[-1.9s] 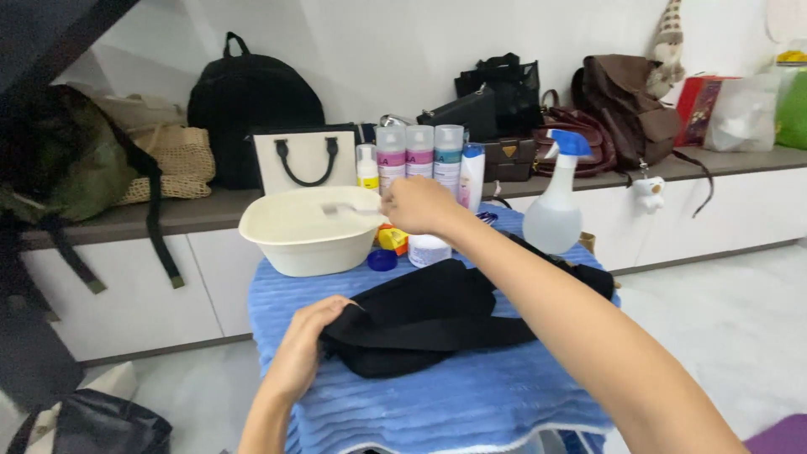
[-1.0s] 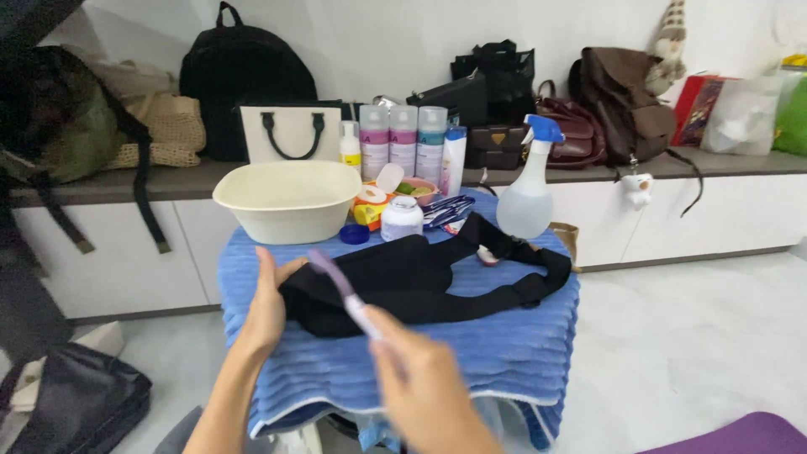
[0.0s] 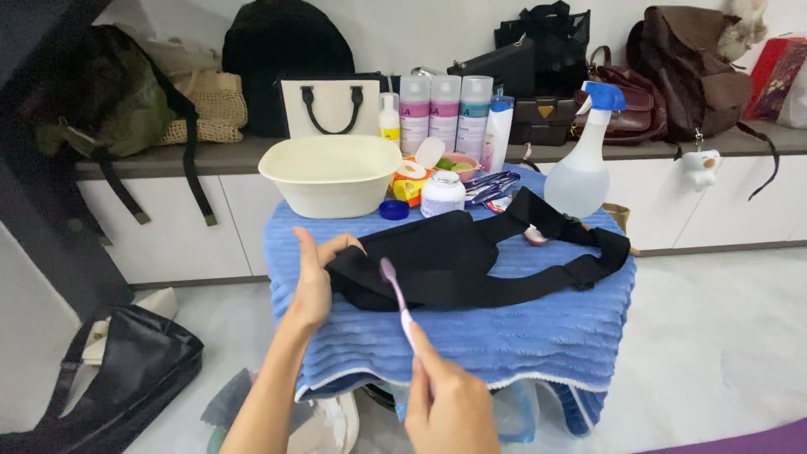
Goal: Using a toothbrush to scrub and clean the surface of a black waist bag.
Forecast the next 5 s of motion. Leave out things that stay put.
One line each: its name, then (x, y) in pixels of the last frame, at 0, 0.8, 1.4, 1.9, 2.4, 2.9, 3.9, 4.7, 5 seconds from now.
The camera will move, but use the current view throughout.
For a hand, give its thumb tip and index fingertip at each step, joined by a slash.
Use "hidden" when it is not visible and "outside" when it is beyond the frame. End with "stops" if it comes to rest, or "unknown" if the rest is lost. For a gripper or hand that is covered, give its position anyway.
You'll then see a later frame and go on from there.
purple and white toothbrush: (406, 318) (420, 325) (396, 322) (397, 310) (426, 325) (473, 330) (520, 306) (390, 152) (384, 156)
black waist bag: (426, 260) (429, 258) (428, 259) (428, 259) (428, 260) (427, 260) (421, 260) (421, 259) (408, 260)
left hand: (298, 227)/(360, 271) (294, 225)/(358, 271) (303, 225)/(366, 271) (318, 219)/(369, 268) (333, 221)/(363, 269) (329, 222)/(367, 268) (322, 218)/(364, 262) (328, 231)/(367, 259) (320, 229)/(366, 261)
right hand: (417, 365)/(411, 319) (436, 372)/(427, 324) (422, 375)/(397, 315) (414, 372)/(402, 314) (441, 384)/(431, 320) (491, 383)/(475, 323) (550, 349)/(523, 309) (394, 156)/(396, 153) (386, 167)/(389, 158)

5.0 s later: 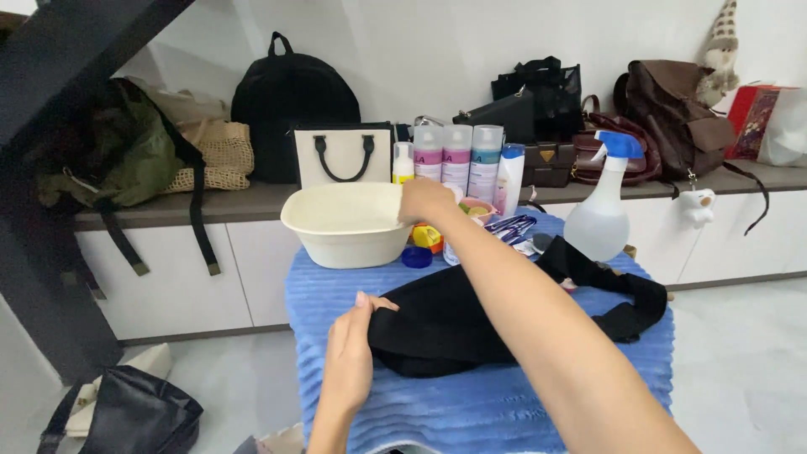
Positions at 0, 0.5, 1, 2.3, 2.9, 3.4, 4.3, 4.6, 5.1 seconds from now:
purple and white toothbrush: (409, 209) (397, 215) (434, 227) (531, 386) (589, 366) (546, 349) (541, 359) (593, 381) (608, 377)
left hand: (359, 290)/(404, 322) (348, 292)/(400, 323) (344, 291)/(400, 319) (396, 321)/(390, 332) stops
right hand: (408, 219)/(409, 209) (395, 213)/(410, 211) (442, 237)/(438, 229) (567, 440)/(534, 389) (623, 410)/(594, 374) (574, 397)/(555, 352) (574, 409)/(549, 377) (619, 417)/(600, 397) (641, 418)/(609, 378)

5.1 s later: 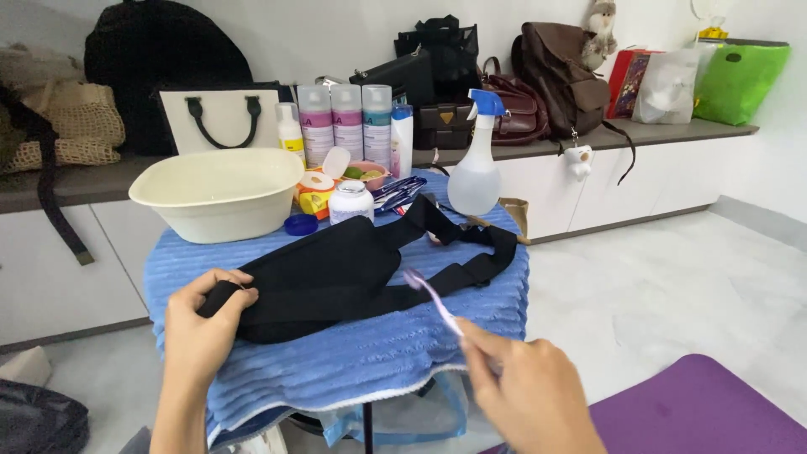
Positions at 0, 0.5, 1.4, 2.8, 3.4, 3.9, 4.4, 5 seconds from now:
purple and white toothbrush: (449, 318) (404, 322) (458, 303) (269, 191) (273, 161) (299, 176) (450, 312) (444, 312)
black waist bag: (323, 279) (321, 279) (318, 278) (294, 285) (306, 278) (309, 280) (314, 279) (317, 280)
right hand: (470, 349)/(453, 319) (427, 354)/(411, 337) (477, 330)/(469, 315) (272, 180)/(277, 170) (267, 159)/(274, 158) (304, 174)/(308, 173) (469, 347)/(455, 309) (467, 356)/(455, 318)

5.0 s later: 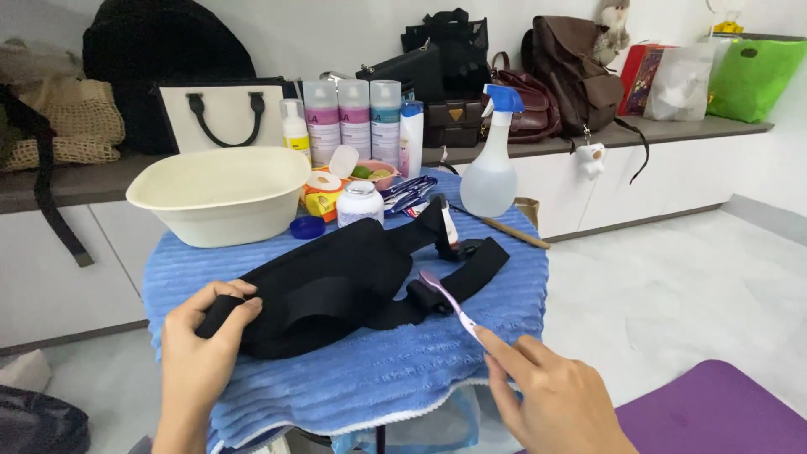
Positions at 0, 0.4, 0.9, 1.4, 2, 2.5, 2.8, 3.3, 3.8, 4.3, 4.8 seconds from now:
purple and white toothbrush: (467, 322) (555, 285) (501, 317) (527, 295) (463, 319) (505, 330) (487, 330) (530, 296) (531, 285) (481, 279) (485, 272)
left hand: (252, 302)/(250, 313) (253, 302)/(251, 313) (256, 305)/(255, 306) (255, 307)/(251, 315) (253, 306)/(248, 316) (255, 309)/(252, 316) (254, 310)/(250, 318) (252, 310)/(253, 312) (253, 311)/(251, 319) (211, 334)/(207, 284) (239, 276)/(261, 288)
right hand: (492, 370)/(479, 328) (583, 313)/(566, 295) (534, 359)/(515, 333) (561, 330)/(537, 307) (493, 361)/(475, 330) (543, 372)/(515, 349) (524, 366)/(498, 341) (563, 316)/(537, 301) (593, 332)/(542, 291) (488, 309)/(474, 273) (494, 287)/(479, 271)

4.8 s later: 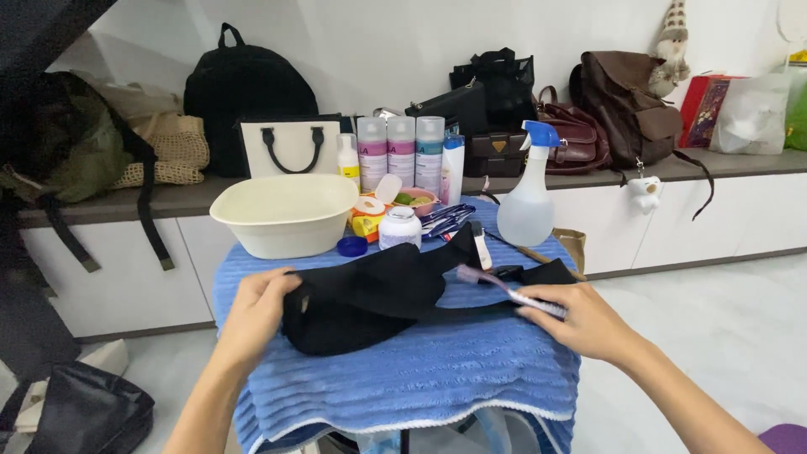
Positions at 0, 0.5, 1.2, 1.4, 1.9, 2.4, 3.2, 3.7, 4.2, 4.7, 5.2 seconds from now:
purple and white toothbrush: (514, 294) (547, 261) (546, 240) (476, 221) (322, 187) (297, 202) (336, 211) (361, 329) (358, 332) (347, 319) (408, 304)
black waist bag: (373, 296) (380, 297) (378, 298) (373, 296) (367, 297) (347, 300) (361, 295) stops
left hand: (294, 280)/(311, 292) (329, 296)/(311, 313) (331, 308)/(312, 313) (317, 303)/(305, 319) (319, 310)/(286, 318) (314, 306)/(280, 321) (318, 295)/(277, 311) (306, 271)/(290, 306) (309, 282)/(281, 307) (308, 280)/(324, 303) (306, 283)/(284, 311)
right hand: (523, 309)/(509, 293) (535, 287)/(537, 279) (513, 264)/(553, 244) (463, 237)/(495, 218) (310, 196)/(335, 186) (286, 208)/(308, 202) (336, 223)/(352, 229) (381, 360)/(360, 326) (382, 370)/(363, 334) (375, 358)/(346, 320) (433, 341)/(402, 293)

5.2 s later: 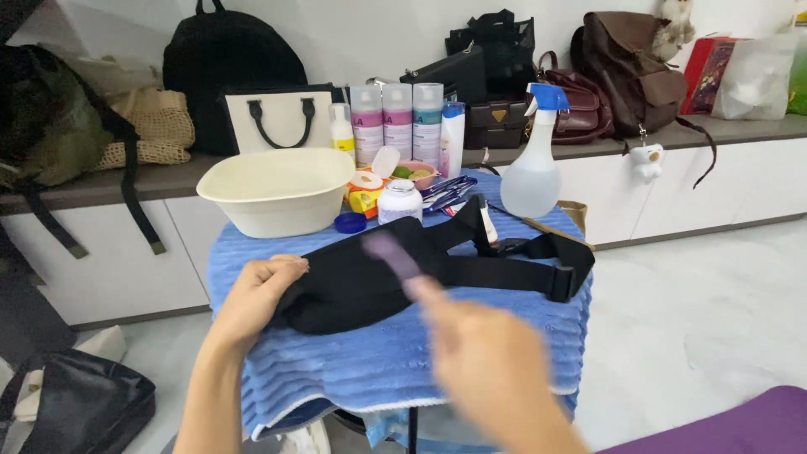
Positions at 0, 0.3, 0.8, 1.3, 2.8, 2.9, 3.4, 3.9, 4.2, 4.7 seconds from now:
purple and white toothbrush: (412, 282) (442, 308) (389, 317) (425, 296) (435, 318) (450, 312) (485, 290) (550, 241) (563, 252) (367, 192)
black waist bag: (366, 275) (365, 275) (364, 274) (366, 274) (363, 274) (362, 274) (364, 273) (381, 270) (369, 263) (361, 266)
left hand: (302, 264)/(280, 294) (303, 263)/(277, 294) (302, 265)/(292, 296) (304, 266)/(289, 296) (302, 268)/(290, 296) (302, 267)/(286, 294) (299, 275)/(307, 290) (389, 256)/(390, 244) (427, 274)/(411, 285) (419, 289)/(408, 287)
right hand: (441, 321)/(406, 272) (464, 336)/(441, 308) (412, 355)/(388, 321) (452, 335)/(419, 299) (461, 350)/(435, 332) (477, 339)/(454, 322) (507, 323)/(485, 301) (539, 268)/(550, 283) (559, 270)/(576, 289) (372, 206)/(378, 191)

